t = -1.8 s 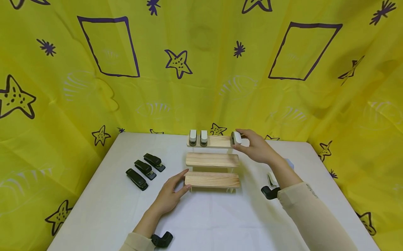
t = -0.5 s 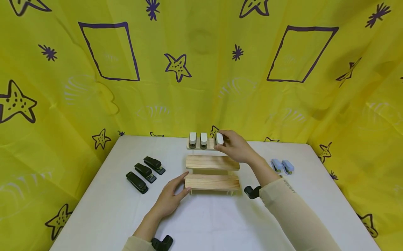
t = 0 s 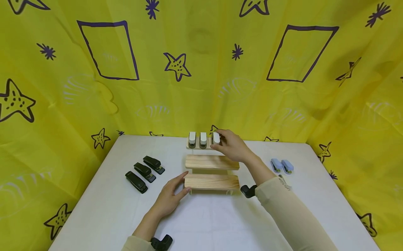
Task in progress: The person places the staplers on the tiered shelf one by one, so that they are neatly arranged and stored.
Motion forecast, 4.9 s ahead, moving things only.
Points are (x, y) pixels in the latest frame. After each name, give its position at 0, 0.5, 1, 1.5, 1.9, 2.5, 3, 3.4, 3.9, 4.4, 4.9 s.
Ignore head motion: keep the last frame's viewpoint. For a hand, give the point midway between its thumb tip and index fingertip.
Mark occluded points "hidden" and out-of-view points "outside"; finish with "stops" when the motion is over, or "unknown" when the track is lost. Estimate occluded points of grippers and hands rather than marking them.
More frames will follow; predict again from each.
right hand: (216, 138) (215, 137) (215, 137) (217, 138) (224, 139) (239, 143) (250, 148) (257, 157) (266, 170) (271, 178) (274, 180)

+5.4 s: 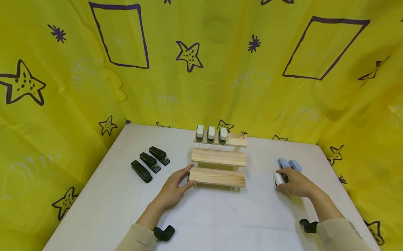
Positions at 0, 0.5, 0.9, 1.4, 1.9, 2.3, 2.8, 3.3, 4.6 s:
white mini stapler: (278, 180) (276, 179) (272, 178) (268, 173) (264, 167) (262, 159) (258, 150) (254, 146) (240, 139)
right hand: (280, 180) (277, 180) (273, 178) (268, 173) (265, 166) (262, 159) (259, 150) (255, 145) (240, 139)

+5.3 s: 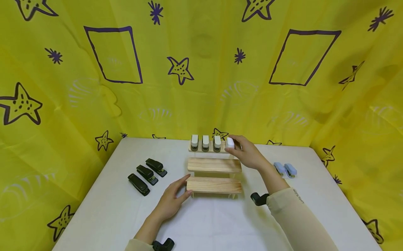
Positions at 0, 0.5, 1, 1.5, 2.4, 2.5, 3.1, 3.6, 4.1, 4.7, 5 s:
right hand: (230, 142) (230, 141) (230, 140) (233, 142) (250, 150) (252, 151) (264, 162) (275, 169) (283, 175) (286, 181) (288, 182)

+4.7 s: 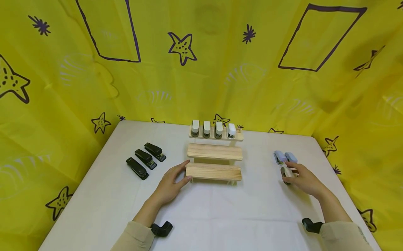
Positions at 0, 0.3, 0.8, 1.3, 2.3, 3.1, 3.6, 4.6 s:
cream mini stapler: (286, 175) (287, 175) (288, 176) (288, 176) (286, 175) (277, 173) (269, 170) (252, 160)
right hand: (287, 171) (288, 173) (289, 174) (289, 175) (287, 175) (278, 172) (269, 169) (253, 159)

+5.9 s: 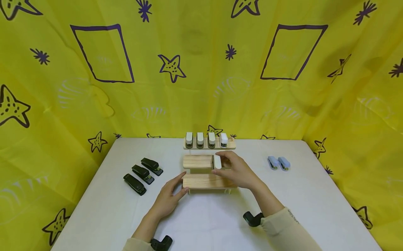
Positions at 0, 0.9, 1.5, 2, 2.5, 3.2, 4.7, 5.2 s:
cream mini stapler: (217, 162) (203, 161) (197, 160) (194, 159) stops
right hand: (217, 163) (203, 160) (198, 159) (195, 158) unknown

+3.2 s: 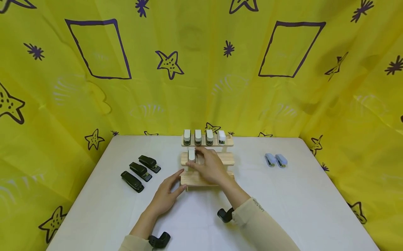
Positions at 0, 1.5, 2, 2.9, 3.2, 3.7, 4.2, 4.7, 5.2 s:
right hand: (194, 155) (233, 158) (250, 156) (270, 156) (272, 157) (272, 158) stops

